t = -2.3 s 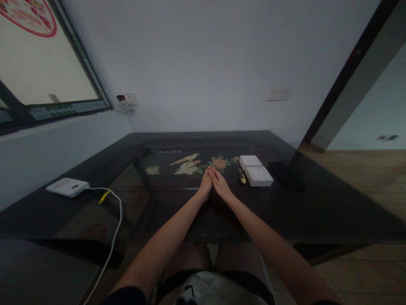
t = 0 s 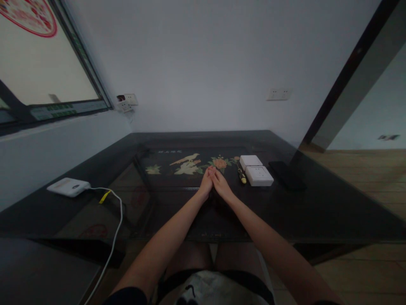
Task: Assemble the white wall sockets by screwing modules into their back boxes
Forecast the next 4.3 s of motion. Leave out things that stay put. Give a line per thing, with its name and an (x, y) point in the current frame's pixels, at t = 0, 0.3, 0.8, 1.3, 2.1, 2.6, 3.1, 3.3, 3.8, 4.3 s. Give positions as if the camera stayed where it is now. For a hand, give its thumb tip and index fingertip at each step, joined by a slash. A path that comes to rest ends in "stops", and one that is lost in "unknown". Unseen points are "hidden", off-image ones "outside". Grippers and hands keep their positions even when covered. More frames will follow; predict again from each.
white socket back box: (259, 180) (259, 180) (259, 180) (259, 180) (256, 180) (228, 192) (220, 203) stops
white and black socket module: (259, 174) (259, 174) (259, 174) (257, 174) (254, 174) (227, 185) (219, 194) stops
white switch box: (251, 161) (251, 161) (251, 161) (251, 161) (249, 161) (225, 169) (217, 176) stops
white square cover frame: (259, 175) (259, 175) (259, 175) (257, 176) (255, 176) (227, 187) (220, 196) (221, 196) (220, 196) (231, 179)
white square cover frame: (251, 160) (251, 160) (251, 160) (251, 160) (248, 160) (224, 168) (217, 175) stops
left hand: (215, 169)/(215, 166) (215, 169)/(215, 166) (215, 169)/(216, 167) (227, 172)/(228, 168) (246, 176)/(243, 165) unknown
right hand: (209, 171)/(206, 168) (210, 171)/(206, 168) (209, 171)/(206, 168) (243, 160)/(245, 151) (253, 166)/(253, 159) (229, 175)/(231, 166) (223, 183)/(225, 169) (229, 189)/(227, 177) (226, 208)/(221, 185) (232, 188)/(233, 174)

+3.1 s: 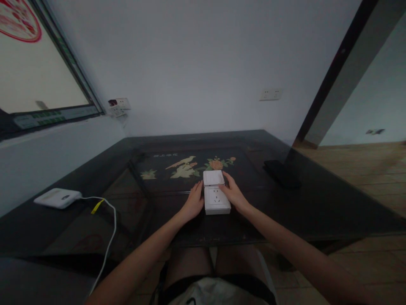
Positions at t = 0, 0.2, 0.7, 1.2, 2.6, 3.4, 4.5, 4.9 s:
yellow and black screwdriver: (238, 176) (238, 176) (238, 176) (238, 176) (238, 176) (238, 176) (208, 171) (235, 158)
white square cover frame: (217, 198) (217, 198) (217, 199) (227, 181) (174, 192) (162, 194) stops
white square cover frame: (213, 177) (213, 177) (213, 176) (211, 176) (155, 178) stops
left hand: (203, 196)/(205, 181) (201, 188)/(204, 176) (210, 194)/(215, 188) (205, 182)/(207, 174) (162, 180)/(157, 173) (174, 175)/(177, 171) (207, 166)/(205, 168) (208, 170)/(209, 174)
right hand: (220, 185)/(221, 170) (226, 191)/(223, 179) (223, 211)/(218, 188) (229, 190)/(229, 175) (179, 179)/(179, 185) (205, 163)/(202, 165) (212, 178)/(202, 175) (236, 158)/(236, 150)

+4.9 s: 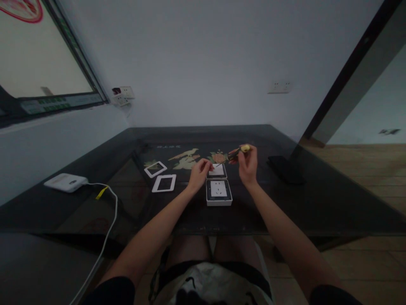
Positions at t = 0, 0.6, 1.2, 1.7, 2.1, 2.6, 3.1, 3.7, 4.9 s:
yellow and black screwdriver: (239, 152) (244, 161) (243, 161) (230, 160) (228, 162) (230, 161) (230, 160) (228, 161) (226, 163)
left hand: (211, 162)/(211, 167) (217, 198)/(217, 181) stops
right hand: (240, 152)/(241, 144) (241, 157)/(243, 154) (236, 160)/(240, 153) (222, 160)/(224, 156) (226, 157)/(219, 153) (225, 158)/(220, 151) (226, 157)/(220, 149) (225, 156)/(218, 151) (226, 160)/(216, 153)

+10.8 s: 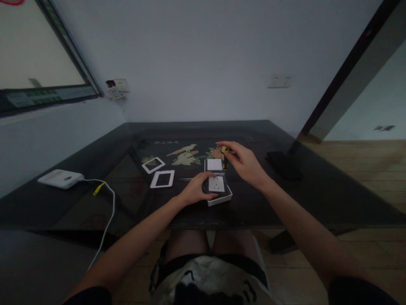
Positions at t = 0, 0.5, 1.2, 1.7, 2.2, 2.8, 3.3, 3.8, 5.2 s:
yellow and black screwdriver: (225, 156) (226, 155) (227, 156) (234, 149) (247, 158) (231, 171) hidden hidden hidden
white and black socket module: (216, 184) (217, 184) (217, 184) (216, 181) (212, 175) (209, 173) (210, 172) (211, 175) (214, 171)
left hand: (216, 195)/(216, 178) (215, 196)/(216, 177) (216, 197)/(217, 177) (215, 193)/(215, 175) (213, 187)/(211, 170) (207, 179)/(212, 168) (206, 176)/(213, 169) (207, 179)/(214, 172) (212, 185)/(211, 168)
right hand: (225, 153)/(215, 146) (223, 153)/(217, 148) (225, 154)/(219, 146) (229, 150)/(229, 135) (243, 155)/(248, 155) (232, 177)/(233, 174) (221, 178)/(217, 167) (220, 179)/(216, 172) (225, 172)/(220, 166)

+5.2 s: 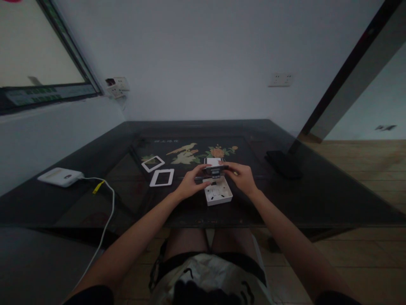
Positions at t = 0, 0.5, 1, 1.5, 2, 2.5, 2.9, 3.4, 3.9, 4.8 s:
white and black socket module: (213, 170) (214, 170) (213, 170) (214, 171) (206, 174) (178, 172) (171, 158) (153, 150) (167, 158) (170, 155)
left hand: (211, 183)/(210, 167) (209, 178)/(207, 169) (205, 174)/(206, 168) (202, 171)/(205, 164) (185, 159)/(184, 155) (175, 164)/(177, 160) (165, 149)/(172, 149) (154, 150)/(153, 146) (170, 159)/(174, 155) (171, 159)/(174, 154)
right hand: (224, 170)/(219, 165) (221, 171)/(221, 173) (220, 172)/(221, 175) (221, 171)/(219, 166) (215, 174)/(211, 167) (183, 170)/(178, 168) (173, 154)/(170, 150) (174, 157)/(175, 157) unknown

